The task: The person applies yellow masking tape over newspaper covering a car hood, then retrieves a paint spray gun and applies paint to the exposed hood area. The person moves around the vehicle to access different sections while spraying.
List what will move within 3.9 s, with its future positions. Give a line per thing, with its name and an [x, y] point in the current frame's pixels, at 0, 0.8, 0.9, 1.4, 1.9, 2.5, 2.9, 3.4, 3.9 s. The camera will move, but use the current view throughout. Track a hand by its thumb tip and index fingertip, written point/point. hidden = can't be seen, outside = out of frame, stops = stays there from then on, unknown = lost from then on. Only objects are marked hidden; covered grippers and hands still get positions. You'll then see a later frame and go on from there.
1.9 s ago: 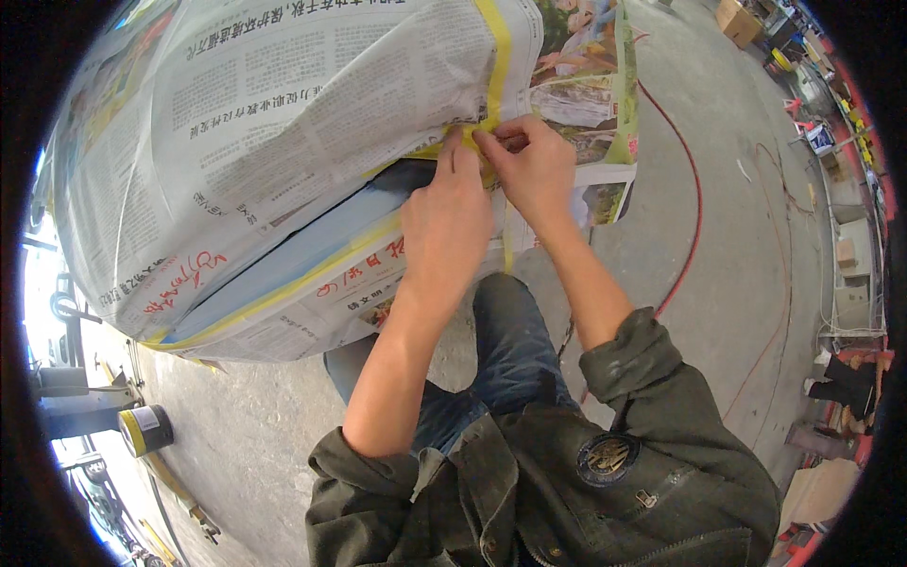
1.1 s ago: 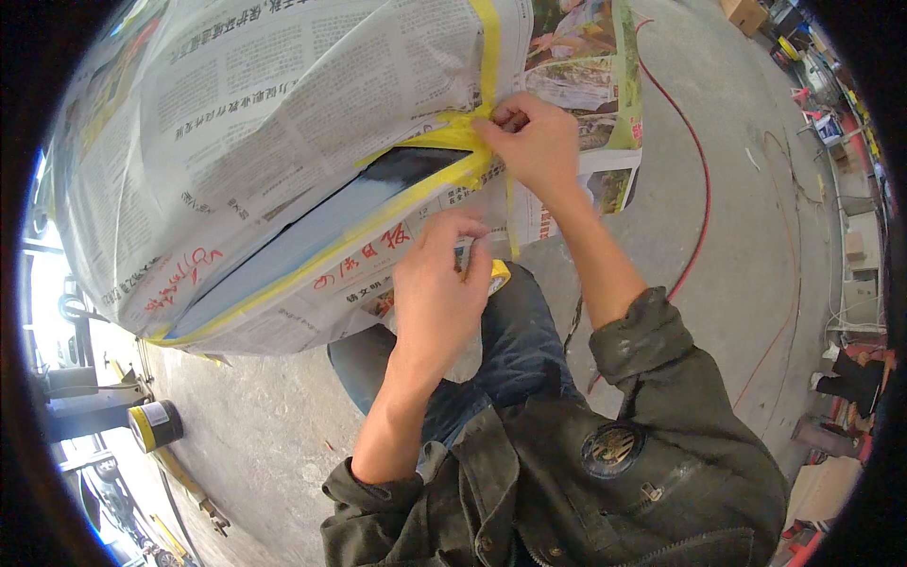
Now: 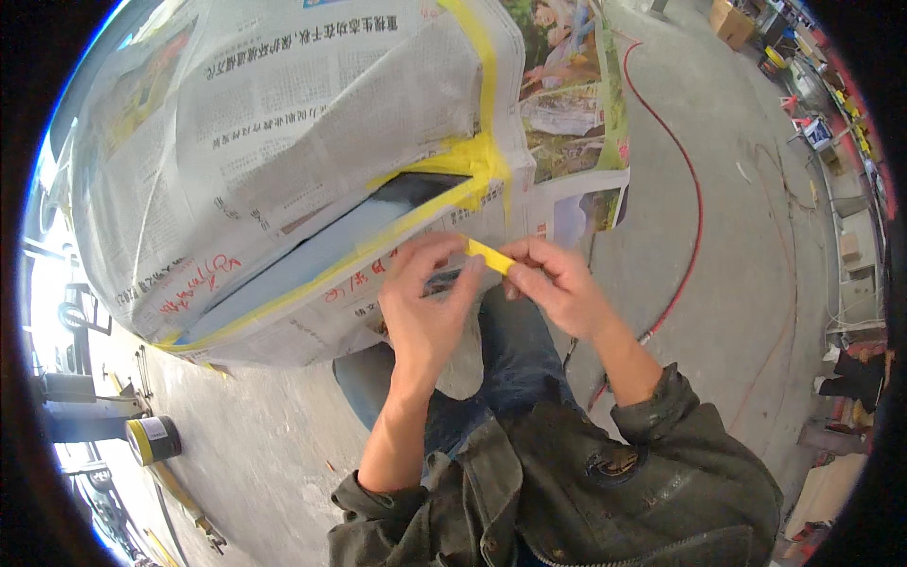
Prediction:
yellow masking tape roll: [488, 264] [528, 297] [518, 315] [523, 313] [520, 336] [506, 341] [502, 341] [462, 348] [465, 363]
short strip of yellow tape: hidden [486, 240] [482, 209] [495, 189] [489, 150] [483, 140] [490, 154] hidden hidden
left hand: [460, 260]/[456, 246] [471, 267]/[462, 245] [474, 258]/[461, 231] [495, 250]/[485, 220] [503, 282]/[478, 250] [490, 290]/[467, 261] [476, 294]/[460, 270] [409, 309]/[410, 297] [437, 342]/[458, 342]
right hand: [509, 273]/[493, 262] [542, 258]/[524, 258] [533, 269]/[511, 262] [504, 188]/[507, 186] [490, 135]/[496, 126] [483, 119]/[510, 106] [490, 160]/[508, 154] [484, 342]/[475, 355] [457, 389]/[459, 387]

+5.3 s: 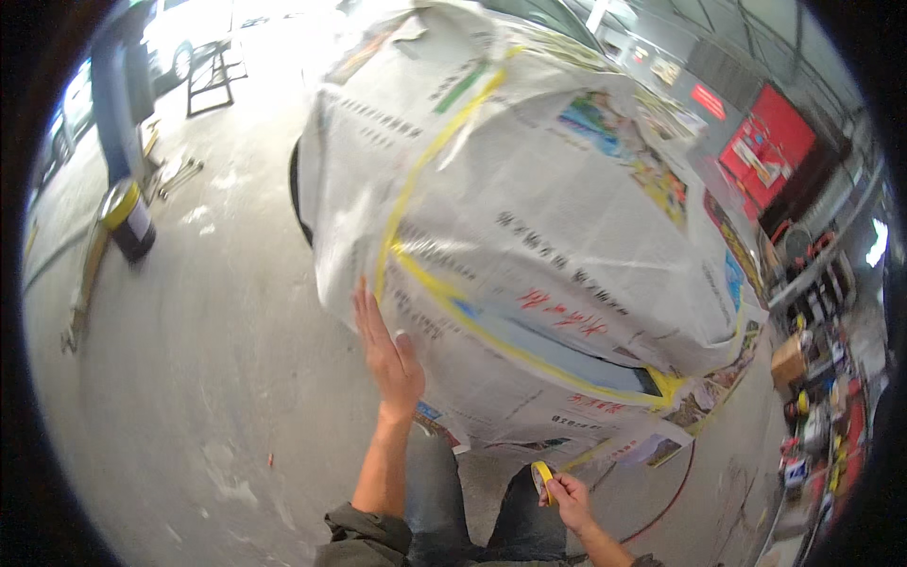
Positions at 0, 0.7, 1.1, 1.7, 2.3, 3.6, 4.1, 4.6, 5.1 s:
yellow masking tape roll: [543, 482] [676, 143] [654, 131] [654, 131] hidden hidden hidden hidden hidden
red air hose: [680, 489] [680, 489] [680, 489] [680, 489] [624, 533] [828, 427] [840, 389] [800, 436] [805, 411]
left hand: [405, 328]/[374, 295] [436, 455]/[418, 412] [231, 565]/[235, 530] outside outside unknown
right hand: [550, 483]/[541, 488] [684, 169]/[692, 154] outside outside [577, 561]/outside unknown

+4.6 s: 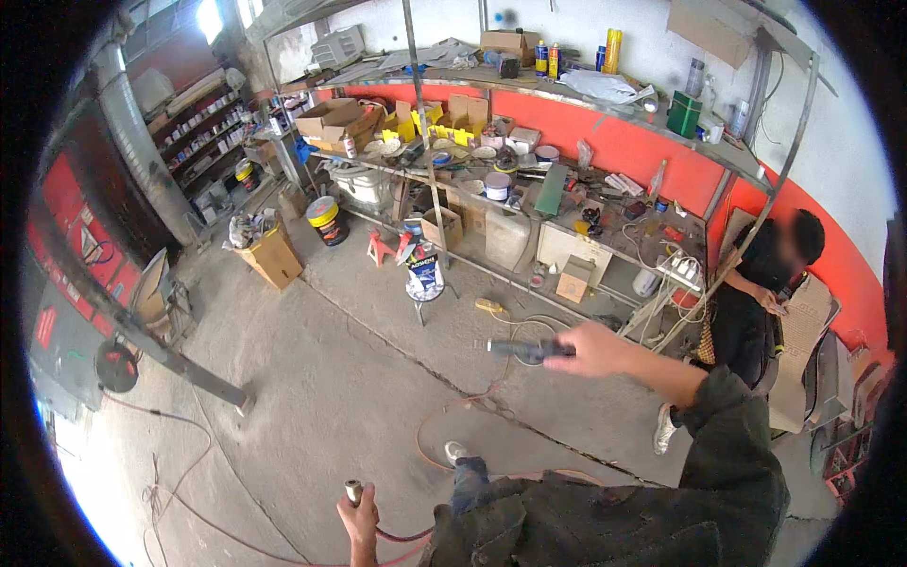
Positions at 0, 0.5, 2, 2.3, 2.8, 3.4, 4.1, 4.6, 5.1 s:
black pneumatic tool: [530, 349] [473, 131] hidden hidden hidden hidden hidden hidden hidden
red air hose: [404, 539] [330, 380] [211, 256] [209, 236] [221, 241] [171, 248] [172, 236] [195, 204] [201, 187]
left hand: [370, 485]/[370, 503] [332, 358]/[335, 374] [258, 219]/[261, 225] [251, 234]/[250, 237] [228, 211]/[230, 217] [185, 240]/[186, 243] [179, 219]/[179, 223] [193, 192]/[192, 195] [204, 183]/[203, 185]
right hand: [549, 370]/[557, 358] [485, 144]/[484, 130] [352, 152]/[351, 152] [309, 162]/[308, 163] [260, 186]/[259, 188] [213, 215]/[212, 217] [207, 204]/[207, 205] [228, 163]/[229, 162] [250, 145]/[252, 144]

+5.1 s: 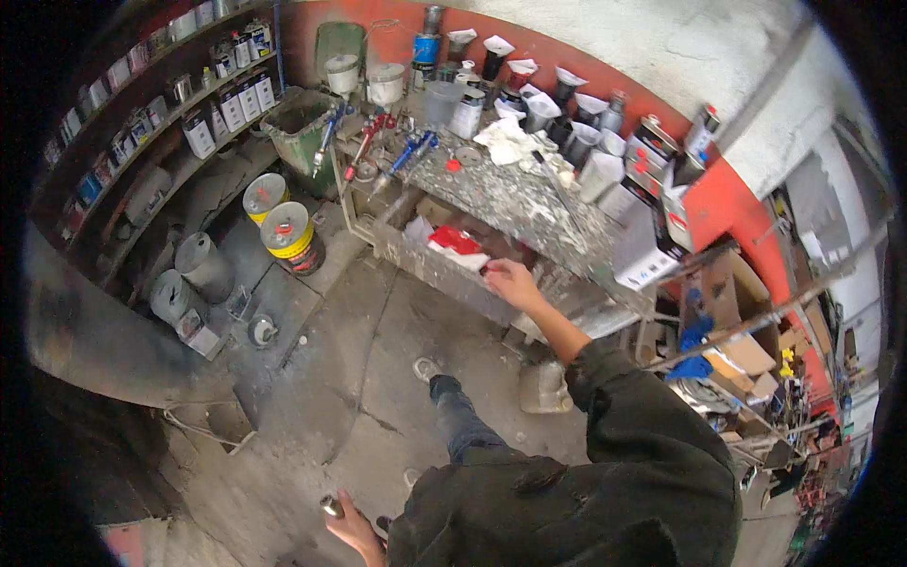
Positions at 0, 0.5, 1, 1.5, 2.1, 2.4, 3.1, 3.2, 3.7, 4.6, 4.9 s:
red air hose: [332, 506] [362, 483] [494, 566] outside outside outside outside outside outside [731, 519] [746, 533]
blue spray gun with gray cup: [421, 143] [423, 143] [352, 229] [208, 529] hidden hidden hidden hidden hidden [735, 566] [753, 551]
left hand: [340, 490]/[350, 505] [362, 463]/[376, 478] [402, 455]/[396, 471] outside outside outside unknown
right hand: [491, 271]/[489, 262] [406, 159]/[432, 156] [383, 156]/[393, 153] [213, 516]/[232, 516] unknown

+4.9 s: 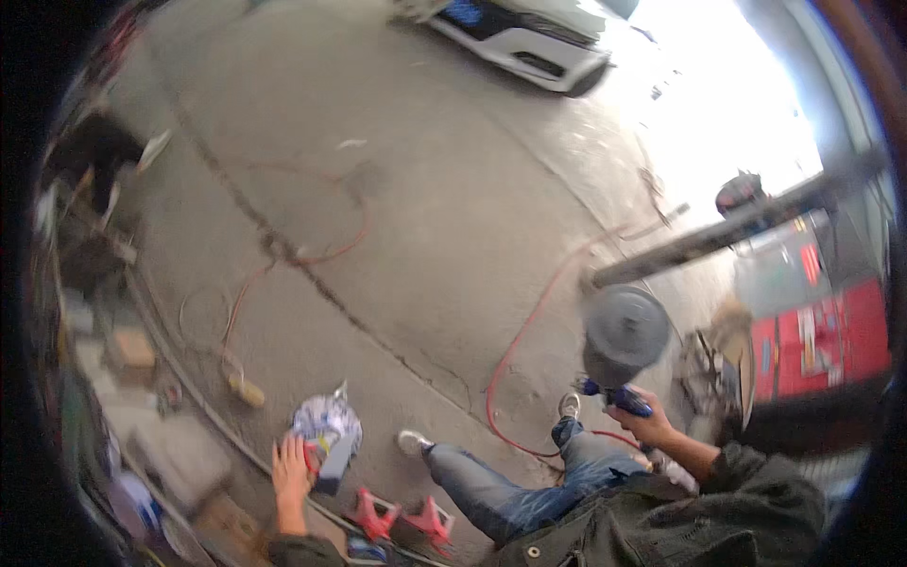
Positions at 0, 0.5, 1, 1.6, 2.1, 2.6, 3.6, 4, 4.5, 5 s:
red air hose: [492, 397] [645, 403] [729, 359] [773, 316] [761, 435] [770, 441] [777, 433] [777, 418] [780, 402] [776, 401]
blue spray gun with gray cup: [621, 394] [666, 389] [735, 412] [773, 443] [771, 472] [784, 471] [806, 436] [790, 424] [783, 403] [776, 388]
metal can with gray panel attached: [326, 447] [374, 434] [634, 350] [741, 346] [770, 371] [765, 379] stops
left hand: [307, 463]/[301, 436] [360, 465]/[336, 433] [639, 369]/[649, 325] [746, 349]/[753, 329] [772, 371]/[779, 356] [764, 384]/[769, 369] [759, 387]/[763, 369] [760, 389]/[765, 371] [761, 390]/[766, 372] [765, 384]/[766, 372]
right hand: [612, 411]/[616, 407] [665, 413]/[668, 395] [734, 411]/[733, 409] [772, 437]/[770, 438] [770, 466]/[769, 468] [782, 468]/[780, 468] [807, 430]/[806, 428] [788, 422]/[788, 421] [782, 404]/[780, 401] [776, 390]/[774, 389]

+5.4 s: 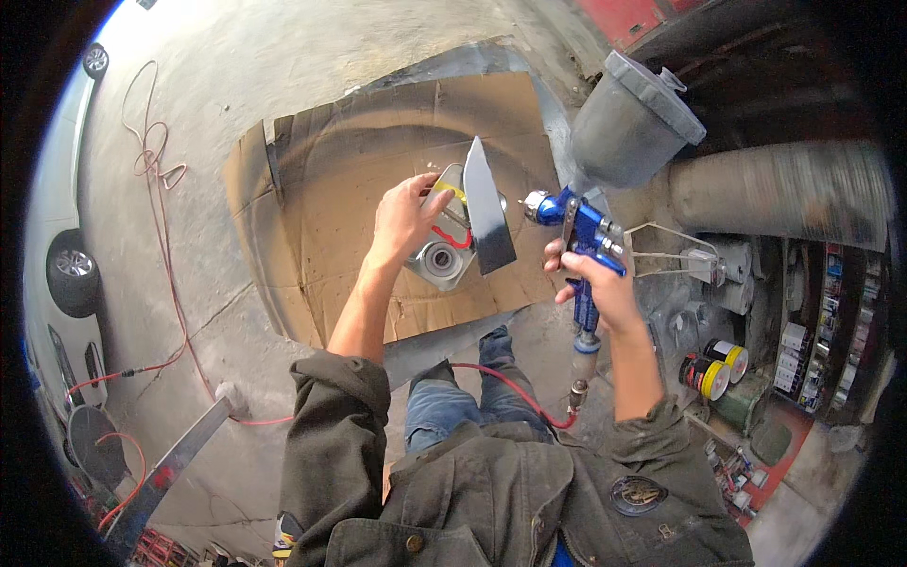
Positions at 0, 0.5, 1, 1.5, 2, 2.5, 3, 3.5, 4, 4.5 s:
red air hose: [503, 377] [528, 367] [542, 357] [547, 355] [560, 370] [599, 411] [618, 406] [621, 424] [602, 425] [618, 433]
blue spray gun with gray cup: [584, 227] [605, 279] [608, 278] [611, 287] [650, 264] [745, 273] [748, 292] [746, 307] [735, 306] [736, 315]
left hand: [448, 193]/[435, 177] [446, 180]/[436, 171] [510, 233]/[486, 174] [514, 219]/[483, 160] [517, 286]/[498, 228] [664, 331]/[663, 323] [673, 342]/[673, 340] [677, 382]/[674, 355] [671, 376]/[669, 353] [671, 388]/[667, 362]
right hand: [563, 255]/[555, 238] [594, 298]/[581, 287] [594, 293]/[583, 280] [598, 305]/[585, 294] [638, 281]/[626, 268] [729, 279]/[728, 265] [735, 295]/[736, 284] [741, 321]/[744, 313] [746, 337]/[746, 348] [722, 329]/[723, 305]

